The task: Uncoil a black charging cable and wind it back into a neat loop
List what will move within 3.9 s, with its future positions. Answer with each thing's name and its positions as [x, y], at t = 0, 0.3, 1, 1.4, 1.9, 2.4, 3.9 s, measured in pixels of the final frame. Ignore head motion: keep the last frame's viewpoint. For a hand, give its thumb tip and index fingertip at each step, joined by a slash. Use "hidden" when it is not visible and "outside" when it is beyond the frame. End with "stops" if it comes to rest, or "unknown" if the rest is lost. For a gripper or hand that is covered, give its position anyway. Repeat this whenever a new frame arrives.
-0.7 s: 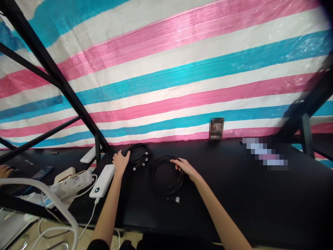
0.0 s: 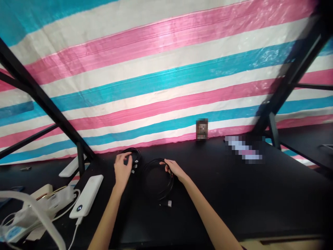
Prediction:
black charging cable: [158, 179] [158, 181] [156, 179] [158, 178] [160, 171] [169, 162] [181, 183]
left hand: [131, 157]/[131, 153] [150, 170]/[146, 160] [140, 174]/[142, 173] [142, 177]/[144, 175] [139, 176]/[141, 178] [134, 179]/[137, 179] [147, 178]/[150, 179]
right hand: [163, 158]/[159, 164] [164, 157]/[159, 163] [165, 155]/[162, 162] [167, 153]/[163, 158] [176, 149]/[172, 153] [202, 145]/[196, 150] [207, 184]/[196, 184]

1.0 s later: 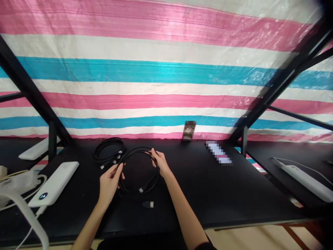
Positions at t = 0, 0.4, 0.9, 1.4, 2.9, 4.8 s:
black charging cable: [139, 172] [140, 170] [144, 164] [155, 157] [165, 177] [188, 245]
left hand: [123, 165]/[124, 164] [124, 168]/[126, 166] [121, 167]/[123, 169] [115, 169]/[118, 170] [132, 169]/[134, 171] [105, 247]/outside
right hand: [151, 148]/[147, 155] [154, 147]/[148, 152] [164, 144]/[158, 148] [188, 144]/[181, 148] [190, 180]/[179, 179] unknown

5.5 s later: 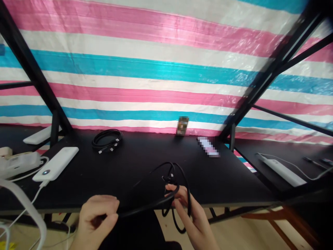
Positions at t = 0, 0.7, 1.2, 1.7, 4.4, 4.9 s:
black charging cable: [168, 192] [136, 162] hidden hidden [149, 184] [149, 189]
left hand: [119, 211]/[116, 211] [151, 203]/[142, 201] unknown
right hand: [177, 201]/[169, 188] [128, 176]/[125, 170] [178, 129]/[178, 128] [164, 139]/[166, 137] unknown

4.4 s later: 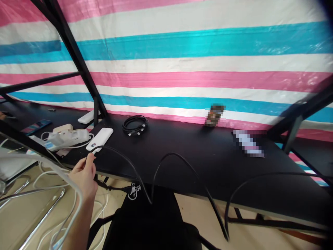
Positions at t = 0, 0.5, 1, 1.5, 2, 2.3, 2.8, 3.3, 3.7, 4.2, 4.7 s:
black charging cable: [174, 170] [173, 174] [177, 181] [192, 178] [217, 140] [195, 145] [193, 163] [193, 184] [182, 178] [192, 188] [187, 160]
left hand: [93, 152]/[94, 157] [89, 156]/[89, 162] [109, 157]/[107, 170] [145, 145]/[140, 161] [160, 144]/[159, 153] [131, 134]/[130, 139] [159, 141]/[158, 154] [174, 163]/[168, 145] [162, 157]/[158, 171] [176, 184]/[173, 168] [165, 170]/[168, 162]

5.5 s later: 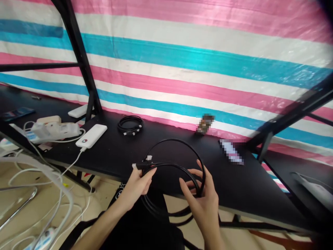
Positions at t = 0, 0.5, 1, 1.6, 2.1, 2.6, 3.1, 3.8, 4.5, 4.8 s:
black charging cable: [173, 179] [164, 192] [171, 185] [168, 168] [171, 170] [168, 177] [156, 186] [168, 193] [160, 195] [160, 196]
left hand: [160, 167]/[147, 178] [155, 185]/[149, 171] [154, 170]/[156, 175] [152, 153]/[158, 167] [156, 154]/[151, 174] [144, 170]/[141, 185] [135, 171]/[134, 170] [148, 188]/[149, 163] [154, 196]/[143, 202] [154, 198]/[146, 210]
right hand: [184, 178]/[198, 161] [173, 183]/[181, 191] [192, 174]/[189, 173] [183, 164]/[184, 162] [187, 168]/[186, 168] [198, 172]/[189, 177] [176, 177]/[177, 171] [184, 199]/[187, 202] [165, 192]/[171, 172] [161, 195]/[163, 180]

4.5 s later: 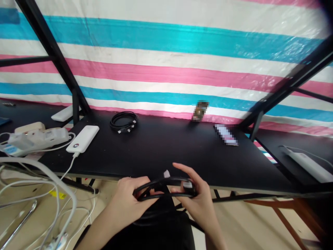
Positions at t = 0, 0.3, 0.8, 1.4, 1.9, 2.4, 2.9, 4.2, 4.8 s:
black charging cable: [164, 190] [164, 192] [161, 196] [161, 193] [157, 191] [160, 195] [178, 175] [174, 178] [162, 191]
left hand: [158, 192]/[147, 200] [158, 194]/[152, 208] [159, 199]/[155, 204] [162, 199]/[154, 199] [160, 177]/[151, 188] [161, 182]/[149, 189] [165, 166]/[164, 166] [152, 178]/[165, 170] [147, 189]/[148, 179]
right hand: [169, 187]/[172, 166] [165, 191]/[165, 175] [164, 202]/[161, 189] [164, 198]/[169, 192] [165, 179]/[164, 176] [164, 200]/[169, 189] [206, 166]/[201, 162] [199, 178]/[194, 171] [185, 187]/[184, 175]

